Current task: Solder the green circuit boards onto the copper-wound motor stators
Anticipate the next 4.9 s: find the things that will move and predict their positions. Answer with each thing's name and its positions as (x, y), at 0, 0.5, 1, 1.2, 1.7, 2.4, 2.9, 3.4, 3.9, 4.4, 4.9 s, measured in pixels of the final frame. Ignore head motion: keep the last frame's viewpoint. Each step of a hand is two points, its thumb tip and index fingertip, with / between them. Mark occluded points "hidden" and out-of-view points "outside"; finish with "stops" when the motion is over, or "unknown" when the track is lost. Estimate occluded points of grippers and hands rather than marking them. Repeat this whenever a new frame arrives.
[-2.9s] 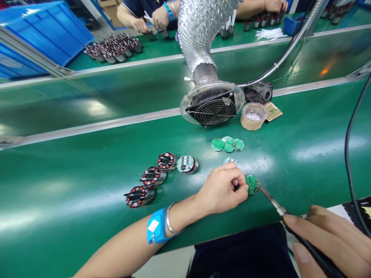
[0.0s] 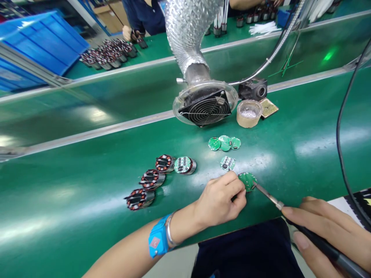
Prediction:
soldering iron: (307, 232) (271, 197) (279, 186) (270, 187) (283, 190) (293, 216) (303, 206) (275, 188) (267, 187) (268, 195) (272, 192)
left hand: (241, 189)/(242, 195) (231, 190)/(240, 190) (251, 188)/(244, 190) (246, 186)/(239, 189) (239, 183)/(238, 186) (238, 181)/(236, 187) (238, 181)/(235, 186) (242, 193)/(239, 184) (237, 190)/(238, 183) (237, 189)/(240, 182) (239, 195)/(241, 175)
right hand: (298, 227)/(283, 213) (256, 191)/(247, 186) (256, 183)/(252, 173) (251, 177)/(244, 170) (268, 183)/(257, 166) (277, 208)/(263, 201) (294, 203)/(276, 193) (257, 182)/(249, 186) (248, 178)/(241, 173) (255, 191)/(242, 181) (251, 193)/(247, 176)

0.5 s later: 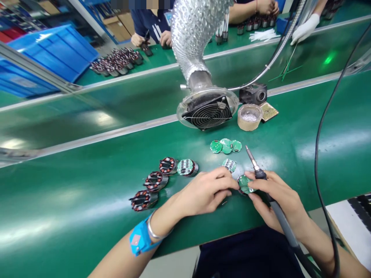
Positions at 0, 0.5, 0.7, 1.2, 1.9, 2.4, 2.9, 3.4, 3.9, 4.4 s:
soldering iron: (271, 199) (278, 188) (270, 189) (282, 192) (292, 217) (301, 207) (275, 190) (267, 189) (268, 197) (272, 194)
left hand: (232, 192)/(241, 192) (251, 190)/(245, 192) (247, 189)/(240, 191) (239, 185)/(239, 188) (238, 184)/(237, 189) (239, 183)/(236, 189) (242, 195)/(240, 186) (238, 192)/(238, 186) (237, 192)/(240, 184) (240, 197)/(242, 178)
right hand: (257, 193)/(247, 188) (256, 185)/(252, 175) (251, 179)/(244, 172) (268, 186)/(257, 168) (277, 210)/(263, 202) (292, 204)/(275, 195) (258, 184)/(249, 188) (248, 180)/(241, 175) (256, 193)/(242, 183) (251, 195)/(248, 179)

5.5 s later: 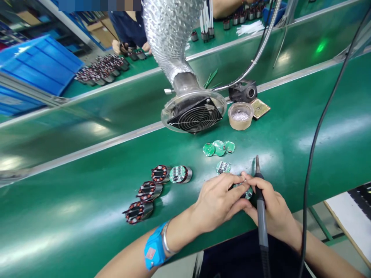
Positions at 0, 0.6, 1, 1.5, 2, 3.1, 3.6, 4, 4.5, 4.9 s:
soldering iron: (261, 208) (264, 204) (264, 202) (263, 201) (262, 201) (261, 193) (280, 180) (276, 170) (273, 160) (270, 170)
copper-wound motor stator: (246, 195) (229, 202) (227, 202) (228, 201) (225, 202) (209, 207) (161, 206) (68, 142) (146, 101) (92, 123)
round green circuit board: (246, 190) (230, 198) (228, 199) (228, 199) (226, 199) (205, 202) (157, 204) hidden (144, 97) (85, 120)
stator topped with circuit board: (180, 175) (180, 175) (180, 175) (180, 175) (180, 175) (180, 175) (163, 147) (151, 127) (137, 103) (80, 126)
copper-wound motor stator: (149, 191) (149, 191) (149, 191) (149, 191) (149, 191) (149, 191) (149, 191) (149, 191) (149, 191) (156, 187)
left hand: (253, 206)/(250, 187) (234, 187)/(233, 186) (230, 189)/(233, 191) (236, 183)/(232, 192) (232, 179)/(231, 184) (233, 201)/(232, 180) (201, 203)/(200, 178) (169, 174)/(164, 155) (163, 111)/(145, 98) (175, 189)/(162, 165)
right hand: (245, 199)/(247, 182) (243, 197)/(246, 182) (243, 197)/(246, 182) (243, 197)/(246, 182) (244, 197)/(245, 183) (241, 198)/(245, 183) (257, 180)/(262, 168) unknown

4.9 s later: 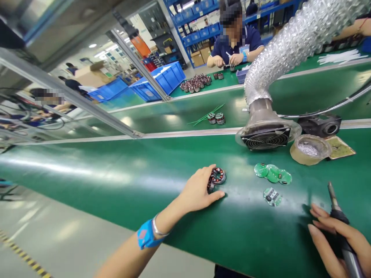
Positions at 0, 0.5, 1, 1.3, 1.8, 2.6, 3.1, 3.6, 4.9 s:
soldering iron: (343, 236) (312, 247) (316, 259) (318, 261) (321, 263) (343, 274) (322, 263) (323, 261) outside
copper-wound motor stator: (218, 176) (267, 220) (287, 237) (288, 235) stops
copper-wound motor stator: (210, 185) (220, 197) stops
round green circuit board: (272, 197) (272, 197) (272, 197) (272, 197) (273, 198) (298, 237) (291, 232) (289, 230) (290, 229)
left hand: (222, 194)/(216, 168) (254, 226)/(278, 208) (258, 217)/(264, 225) (248, 224)/(249, 228) (265, 195)/(268, 188) (264, 214)/(271, 214) (283, 241)/(281, 236) (287, 234)/(279, 232) (276, 230)/(277, 235)
right hand: (311, 228)/(317, 218) (286, 233)/(286, 216) (289, 245)/(290, 230) (292, 246)/(294, 232) (293, 246)/(293, 231) (306, 253)/(305, 235) (292, 245)/(291, 228) (302, 239)/(291, 229) outside

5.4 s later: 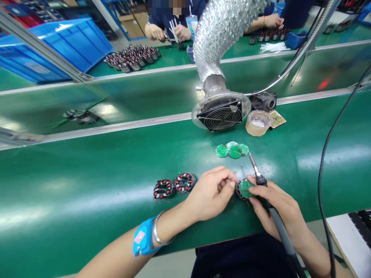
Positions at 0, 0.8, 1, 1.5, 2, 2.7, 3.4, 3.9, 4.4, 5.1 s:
soldering iron: (271, 207) (273, 203) (266, 210) (303, 244) (295, 247) (293, 248) (292, 250) (305, 251) (289, 227) (275, 206)
left hand: (232, 186)/(236, 189) (246, 196)/(240, 200) (242, 194)/(240, 198) (242, 196)/(244, 199) (240, 194)/(244, 199) (240, 194)/(244, 199) (241, 194)/(243, 198) (241, 194)/(242, 198) (241, 194)/(242, 200) (241, 192)/(244, 196)
right hand: (256, 199)/(249, 192) (255, 192)/(249, 190) (256, 198)/(243, 189) (290, 232)/(276, 214) (288, 232)/(270, 223) (286, 232)/(267, 225) (288, 236)/(266, 226) (297, 236)/(280, 229) unknown

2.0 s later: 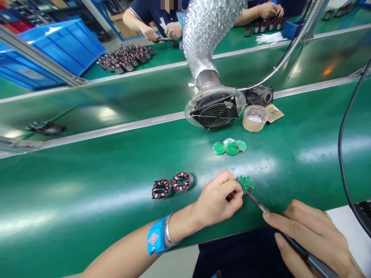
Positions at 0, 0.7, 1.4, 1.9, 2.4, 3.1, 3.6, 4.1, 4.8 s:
soldering iron: (292, 242) (289, 243) (289, 245) (302, 246) (286, 223) (272, 202) (269, 198) (295, 226) (290, 242)
right hand: (285, 227)/(267, 219) (284, 227)/(263, 221) (285, 231)/(263, 222) (294, 231)/(276, 225) unknown

